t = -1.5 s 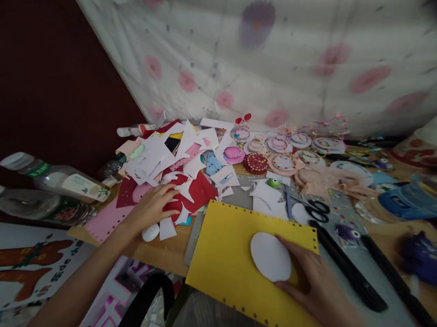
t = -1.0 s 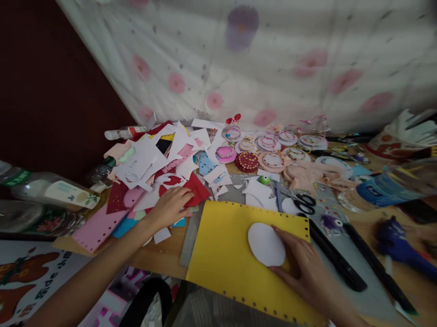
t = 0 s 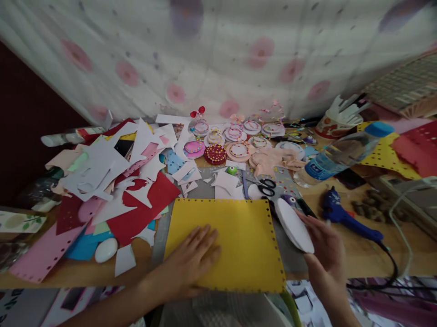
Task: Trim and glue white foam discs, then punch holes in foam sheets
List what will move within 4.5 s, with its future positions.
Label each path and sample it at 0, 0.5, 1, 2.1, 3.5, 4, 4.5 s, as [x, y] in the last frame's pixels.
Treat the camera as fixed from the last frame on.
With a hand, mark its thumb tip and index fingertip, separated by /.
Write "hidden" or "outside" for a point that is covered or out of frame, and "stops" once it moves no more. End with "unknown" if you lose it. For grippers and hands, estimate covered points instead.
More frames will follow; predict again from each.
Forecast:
yellow foam sheet with punched edges: [224, 243] hidden hidden [76, 176] stops
white foam disc: [294, 225] [268, 221] [236, 218] hidden [236, 211] stops
dark red foam offcut: [142, 209] [142, 209] [142, 209] [129, 207] [134, 191] stops
blue foam sheet: [87, 245] [87, 245] [87, 245] [87, 245] [105, 228] [101, 230] [88, 239]
pale green foam sheet: [102, 227] hidden hidden hidden [142, 194] [139, 197] [139, 196]
right hand: [308, 246]/[311, 219] [274, 239]/[284, 216] [228, 226]/[222, 217] [148, 190]/[142, 184] [146, 207]/[149, 208] [167, 196]/[167, 197] [163, 196]/[153, 192]

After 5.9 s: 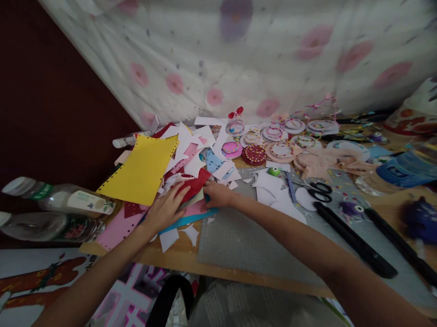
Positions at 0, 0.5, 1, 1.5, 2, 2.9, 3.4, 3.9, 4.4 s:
yellow foam sheet with punched edges: [141, 169] [141, 169] [141, 169] [141, 169] [141, 169] [141, 166] [149, 157] [250, 232] [259, 262]
white foam disc: [287, 213] [287, 213] [287, 213] [287, 213] [287, 213] [287, 213] [283, 215] [323, 223] [298, 254]
blue foam sheet: [184, 221] [184, 221] [184, 221] [184, 221] [195, 204] [171, 223] stops
pale green foam sheet: [195, 197] [189, 195] [194, 210] [196, 195] [195, 198] [172, 214] stops
left hand: [184, 204]/[189, 186] [178, 199]/[184, 181] [188, 212]/[193, 206] [179, 200]/[187, 196] [189, 209]/[190, 201] [163, 186]/[154, 173] [136, 179]/[136, 169] [235, 278]/[254, 266] [226, 302]/[250, 291]
right hand: [203, 210]/[194, 195] [198, 193]/[192, 194] [204, 188]/[205, 198] [203, 192]/[207, 195] [209, 181]/[208, 183] [218, 190]/[217, 187] [273, 215]/[270, 200] [309, 230]/[326, 206] [302, 277]/[301, 232]

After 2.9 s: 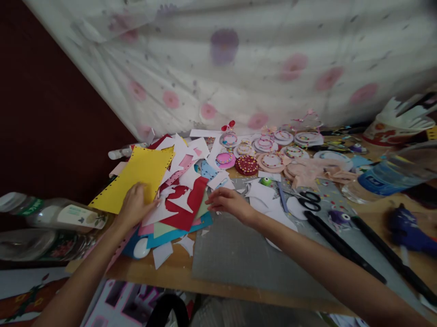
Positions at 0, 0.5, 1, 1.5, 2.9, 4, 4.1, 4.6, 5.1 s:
yellow foam sheet with punched edges: [137, 179] [144, 171] [244, 245] [255, 276] [257, 268] [259, 276] [258, 274] [256, 273] [242, 247]
white foam disc: [281, 227] [275, 226] [315, 233] [292, 266] [278, 253] [279, 256] [279, 255] [278, 255] [263, 236]
left hand: [158, 198]/[149, 185] [130, 193]/[131, 182] [229, 295]/[249, 280] [221, 322]/[246, 309] [258, 279]/[255, 240] [207, 235]/[197, 224] [208, 235]/[198, 222] [211, 235]/[203, 224] [206, 212]/[195, 198]
right hand: [212, 202]/[211, 199] [265, 226]/[261, 210] [300, 241]/[314, 216] [297, 291]/[293, 243] [310, 240]/[311, 227] [288, 245]/[290, 225] [288, 244]/[291, 224] [287, 244]/[292, 228] [341, 232]/[344, 219]

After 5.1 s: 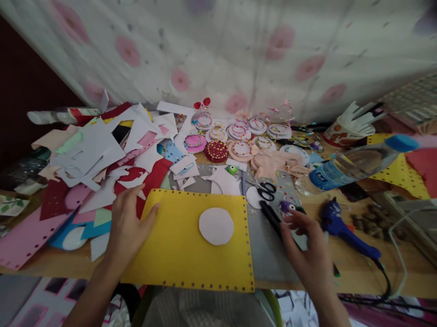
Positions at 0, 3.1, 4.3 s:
yellow foam sheet with punched edges: [190, 240] [239, 249] [239, 249]
red foam sheet with punched holes: hidden [208, 239] [190, 232]
left hand: [157, 202]/[146, 186] [154, 254]/[182, 215] [174, 231]/[173, 221]
right hand: [283, 225]/[289, 212] [264, 229]/[256, 223] [302, 210]/[305, 210]

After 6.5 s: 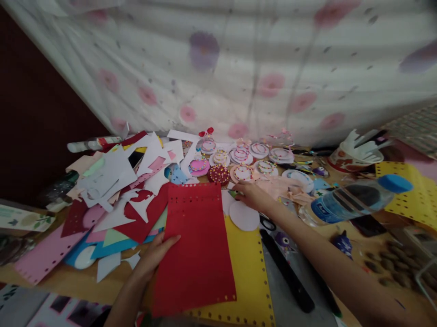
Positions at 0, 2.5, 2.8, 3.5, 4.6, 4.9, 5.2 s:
red foam sheet with punched holes: [195, 247] [163, 215] [176, 218] [199, 223] [197, 226] stops
purple hole punch: [283, 241] [285, 239] [286, 240] [240, 274] [230, 277] [228, 277] [225, 284]
green hole punch: [234, 193] hidden hidden [306, 241] stops
right hand: [239, 193]/[234, 191] [295, 243]/[293, 233] [293, 245]/[287, 232] [233, 288]/[238, 275] [223, 280]/[225, 273] [222, 282]/[222, 274] [219, 288]/[217, 282]

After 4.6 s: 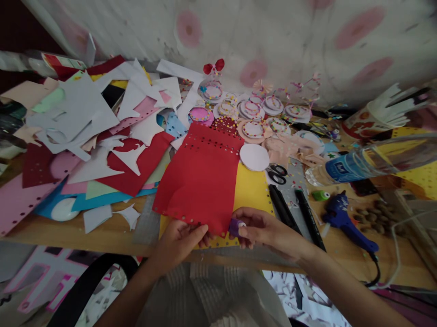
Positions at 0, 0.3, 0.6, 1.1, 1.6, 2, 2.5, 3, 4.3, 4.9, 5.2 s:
purple hole punch: [236, 227] [233, 227] [230, 233] [231, 234] [229, 231] [229, 233] [230, 233] [233, 222] [234, 216] stops
left hand: [212, 227]/[210, 235] [215, 232]/[214, 241] [222, 229]/[221, 253] [224, 232]/[220, 254] [221, 231]/[216, 253] [222, 231]/[217, 250] [224, 234]/[218, 252] [219, 232]/[216, 250] stops
right hand: [236, 231]/[231, 224] [233, 232]/[228, 225] [230, 238]/[223, 232] [234, 232]/[225, 237] [231, 228]/[224, 233] [230, 227]/[223, 234] [228, 231]/[227, 240] [233, 216]/[236, 227] [233, 207]/[237, 218] [230, 209]/[241, 216] [229, 211]/[241, 216]

